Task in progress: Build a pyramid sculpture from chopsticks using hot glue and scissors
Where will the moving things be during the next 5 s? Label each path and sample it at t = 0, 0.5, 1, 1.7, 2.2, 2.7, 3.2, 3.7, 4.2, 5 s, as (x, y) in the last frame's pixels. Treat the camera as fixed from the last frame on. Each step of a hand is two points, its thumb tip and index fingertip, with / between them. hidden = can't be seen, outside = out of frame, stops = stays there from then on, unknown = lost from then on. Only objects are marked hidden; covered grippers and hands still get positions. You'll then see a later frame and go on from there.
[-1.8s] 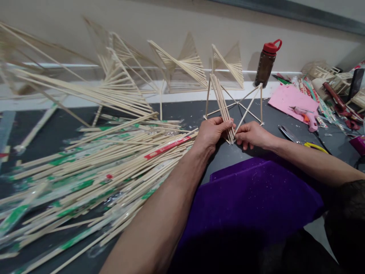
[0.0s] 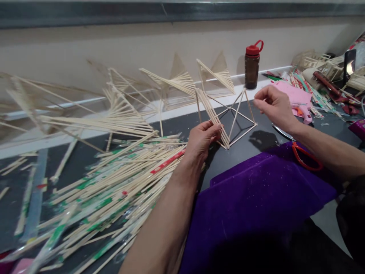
chopstick pyramid frame: (227, 118) (231, 121) (235, 124) (237, 126) (236, 127) (231, 126) (227, 126) (227, 127) (231, 123) (231, 123)
pink hot glue gun: (302, 111) (302, 111) (302, 111) (302, 111) (302, 111) (302, 111) (302, 111) (302, 111) (302, 111) (316, 77)
left hand: (225, 126)/(221, 126) (224, 125)/(219, 125) (224, 125)/(220, 125) (223, 121)/(220, 123) (219, 116)/(219, 120) (216, 109)/(216, 111) (218, 103)/(214, 104) (212, 101)/(210, 102) (202, 96)/(202, 94) (206, 100)/(203, 98)
right hand: (253, 104)/(251, 103) (248, 114)/(245, 116) (252, 124)/(252, 129) (254, 129)/(252, 134) (256, 131)/(255, 132) (259, 120)/(260, 121) (258, 119)/(261, 120) (258, 120)/(262, 120) (305, 100)/(304, 103) (313, 86)/(313, 92)

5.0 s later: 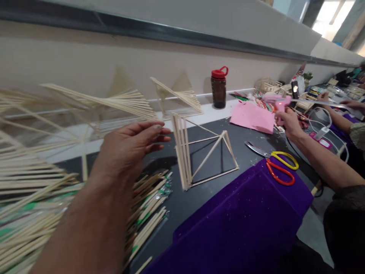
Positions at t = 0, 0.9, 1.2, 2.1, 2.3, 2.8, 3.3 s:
pink hot glue gun: (278, 103) (196, 93) (192, 97) (198, 99) (198, 99) (199, 99) (201, 99)
left hand: (169, 128)/(166, 126) (180, 131)/(180, 132) stops
right hand: (277, 110)/(277, 114) (200, 102)/(212, 117) (195, 110)/(209, 123) (201, 112)/(211, 121) stops

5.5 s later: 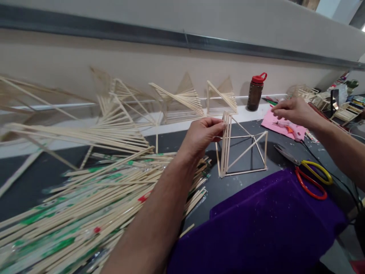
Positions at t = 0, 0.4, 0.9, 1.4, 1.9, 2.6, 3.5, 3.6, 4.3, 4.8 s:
right hand: (270, 113)/(267, 114) (232, 111)/(229, 112) (226, 111)/(229, 115) (224, 111)/(224, 112) (225, 111)/(225, 113) (221, 104)/(225, 109) unknown

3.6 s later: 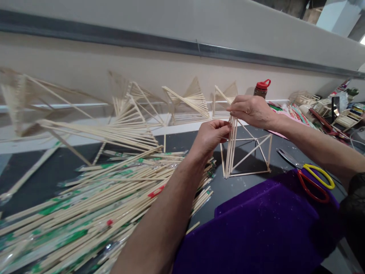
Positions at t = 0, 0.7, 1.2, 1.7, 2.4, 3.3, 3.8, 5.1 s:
left hand: (235, 128)/(233, 129) (242, 129)/(234, 131) (241, 130)/(235, 131) (242, 130)/(236, 133) (242, 131)/(235, 133) (240, 138)/(237, 138) (234, 162)/(234, 158) (238, 147)/(235, 143)
right hand: (231, 112)/(227, 115) (238, 106)/(244, 117) (263, 122)/(261, 123) (236, 112)/(229, 110) (232, 114)/(227, 114) unknown

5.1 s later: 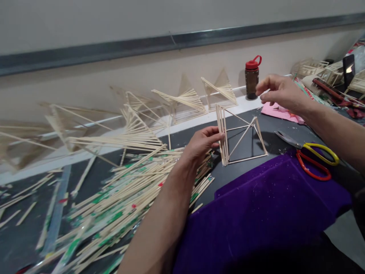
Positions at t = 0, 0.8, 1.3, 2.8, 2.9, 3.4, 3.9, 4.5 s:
chopstick pyramid frame: (239, 139) (237, 138) (238, 138) (242, 132) (241, 130) (241, 134) (242, 135) (244, 136)
left hand: (227, 135)/(226, 132) (229, 133)/(228, 131) (226, 128)/(224, 125) (231, 108)/(230, 107) (231, 106)/(230, 103) (236, 110)/(232, 109) (216, 106)/(210, 115) (239, 110)/(245, 139)
right hand: (259, 94)/(261, 95) (225, 133)/(231, 123) (285, 15)/(303, 26) (255, 131)/(251, 134) (254, 131)/(249, 133) (254, 130)/(252, 133) (264, 129)/(257, 122) (240, 134)/(234, 130)

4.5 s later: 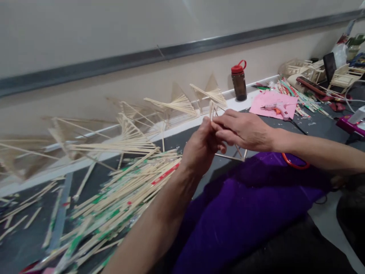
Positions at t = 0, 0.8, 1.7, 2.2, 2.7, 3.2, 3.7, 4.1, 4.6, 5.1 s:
chopsticks in red wrapper: (165, 174) (165, 174) (165, 174) (165, 174) (165, 174) (165, 174) (190, 170) (192, 173) (133, 174) (155, 177)
left hand: (208, 110)/(221, 136) (209, 154)/(204, 160) (219, 164)/(216, 168) (229, 169)/(234, 162) (248, 188)/(251, 174) (171, 172)/(178, 166) (182, 174)/(186, 172) (183, 178)/(189, 175) (154, 168)/(151, 168) (179, 162)/(175, 166)
right hand: (216, 132)/(213, 129) (260, 143)/(265, 149) (245, 149)/(246, 148) (247, 147)/(251, 148) (230, 195)/(231, 188) (234, 177)/(231, 171) (235, 178)/(234, 176) (236, 179)/(235, 176) (233, 179)/(233, 179) (189, 182)/(197, 184)

